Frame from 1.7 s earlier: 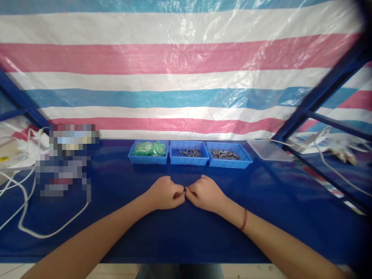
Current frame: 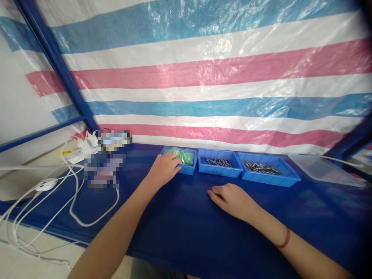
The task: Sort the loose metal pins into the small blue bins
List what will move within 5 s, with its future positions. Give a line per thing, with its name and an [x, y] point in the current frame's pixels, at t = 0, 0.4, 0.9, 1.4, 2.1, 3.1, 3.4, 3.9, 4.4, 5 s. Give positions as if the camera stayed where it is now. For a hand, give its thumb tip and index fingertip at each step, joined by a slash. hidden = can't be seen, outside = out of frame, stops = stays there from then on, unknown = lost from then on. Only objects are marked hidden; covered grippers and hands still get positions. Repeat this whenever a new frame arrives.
small blue plastic bin: [181, 162] [184, 176] [187, 189] [197, 192] [202, 198] [220, 178] [220, 180] [224, 182] [231, 182] [245, 179]
bunch of green plastic packets: [183, 157] [185, 170] [189, 183] [199, 185] [204, 194] [203, 178] [205, 174] [205, 179] [212, 195] [223, 198]
left hand: [181, 169]/[180, 168] [190, 172]/[186, 160] [197, 189]/[194, 172] [207, 193]/[204, 171] [212, 225]/[218, 186] [207, 190]/[206, 164] [206, 180]/[207, 164] [213, 183]/[213, 164] [222, 193]/[226, 175] [220, 193]/[226, 188]
right hand: [210, 192]/[219, 204] [203, 199]/[203, 182] [201, 210]/[203, 174] [218, 197]/[212, 178] [226, 172]/[222, 167] [213, 203]/[227, 158] [213, 197]/[230, 157] [222, 197]/[231, 156] [233, 196]/[229, 155] [244, 190]/[239, 152]

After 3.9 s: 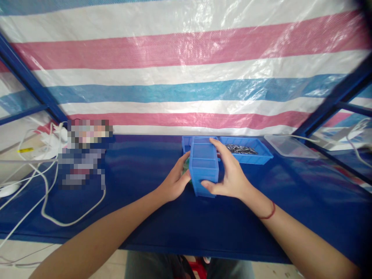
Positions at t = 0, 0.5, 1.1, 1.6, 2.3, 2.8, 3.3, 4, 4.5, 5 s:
small blue plastic bin: [204, 167] [211, 166] [223, 162] [253, 144] [220, 152] [148, 150] [162, 147] stops
bunch of green plastic packets: [187, 166] [194, 180] [205, 181] [208, 187] stops
left hand: [194, 169]/[194, 150] [202, 177]/[206, 160] [201, 178]/[207, 172] [205, 187]/[207, 175] [197, 174]/[201, 168] [142, 158]/[147, 154] [156, 155]/[161, 150] [185, 156]/[185, 147] stops
right hand: [202, 181]/[210, 140] [212, 179]/[208, 140] [223, 172]/[218, 136] [244, 159]/[266, 112] [216, 186]/[256, 135] [222, 160]/[238, 128] [213, 159]/[215, 138] [208, 159]/[201, 154] [215, 157]/[219, 144] [216, 157]/[217, 146]

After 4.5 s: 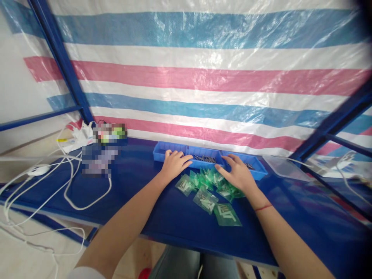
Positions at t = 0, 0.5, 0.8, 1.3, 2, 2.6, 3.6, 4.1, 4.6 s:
small blue plastic bin: [204, 158] [204, 158] [204, 158] [204, 158] [204, 158] [204, 158] [228, 178] [219, 190] [211, 193]
left hand: [191, 162]/[191, 158] [190, 161]/[192, 156] [195, 165]/[197, 158] [208, 201]/[213, 176] [199, 184]/[205, 174] [204, 197]/[206, 180] [198, 185]/[203, 178] [202, 195]/[208, 182] [202, 202]/[203, 200]
right hand: [216, 165]/[221, 156] [217, 166]/[219, 157] [215, 164]/[219, 155] [219, 179]/[220, 161] [218, 190]/[222, 177] [215, 177]/[214, 165] [247, 172]/[239, 169] [215, 180]/[219, 185] [193, 180]/[195, 177]

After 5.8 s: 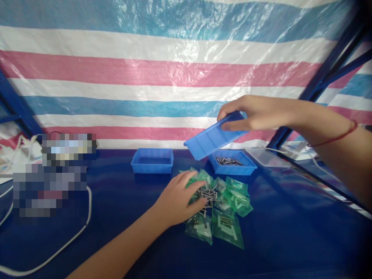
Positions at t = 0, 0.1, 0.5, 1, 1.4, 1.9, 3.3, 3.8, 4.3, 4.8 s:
small blue plastic bin: [216, 137] [210, 131] [196, 143] [191, 156] [192, 163] stops
small blue plastic bin: [232, 163] [232, 163] [232, 163] [232, 163] [232, 163] [232, 163] hidden hidden hidden [202, 175]
batch of metal pins: [228, 161] [228, 161] [228, 161] [228, 161] [228, 161] [228, 161] hidden hidden hidden [202, 178]
left hand: [207, 201]/[207, 184] [210, 192]/[206, 175] [211, 197]/[207, 179] [202, 181]/[202, 169] [175, 166]/[174, 159] [176, 166]/[177, 160] [218, 215]/[216, 186] [218, 214]/[207, 166] [225, 227]/[215, 179] [220, 219]/[212, 180]
right hand: [223, 129]/[222, 132] [219, 128]/[218, 129] [206, 147]/[205, 147] [202, 163]/[199, 163] [206, 167]/[200, 167] [209, 168]/[199, 166] unknown

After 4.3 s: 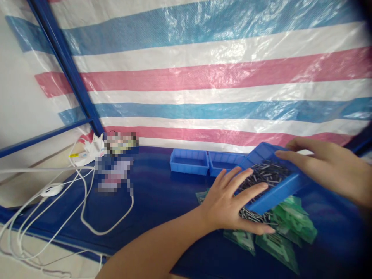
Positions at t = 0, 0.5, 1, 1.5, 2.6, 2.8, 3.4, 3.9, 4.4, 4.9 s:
small blue plastic bin: hidden [259, 182] [253, 177] [261, 178] [305, 172] [318, 170] [315, 145] [285, 167] [288, 169] [292, 170]
batch of metal pins: hidden [250, 183] [239, 182] [243, 190] hidden hidden hidden hidden hidden hidden
left hand: [276, 236]/[264, 186] [268, 227]/[258, 186] [264, 220]/[245, 180] [263, 223]/[250, 179] [256, 210]/[252, 188] [258, 212]/[253, 188] [231, 172]/[229, 160] [183, 148]/[180, 145] [180, 154]/[179, 147] [180, 157]/[181, 148]

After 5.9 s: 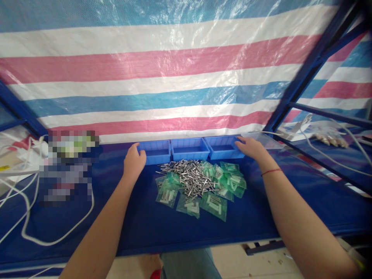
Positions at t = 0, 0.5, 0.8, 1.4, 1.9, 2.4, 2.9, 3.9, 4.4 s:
bunch of green plastic packets: [202, 191] [202, 191] [206, 191] [203, 189] [189, 194] [187, 192] stops
pile of metal pins: [192, 177] [192, 177] [195, 178] [194, 179] [192, 186] [192, 185] [188, 183] [191, 182] [191, 182]
left hand: [141, 150]/[140, 143] [202, 210]/[203, 171] [192, 221]/[199, 174] [196, 215]/[199, 171] [182, 162]/[176, 147] [180, 170]/[180, 161] [175, 162]/[179, 162] [178, 155]/[179, 158] [175, 150]/[177, 153]
right hand: [237, 142]/[238, 137] [216, 163]/[212, 155] [223, 200]/[217, 168] [229, 179]/[222, 170] [183, 169]/[176, 162] [182, 174]/[178, 157] [183, 168]/[183, 164] [192, 152]/[194, 160] [193, 150]/[189, 149]

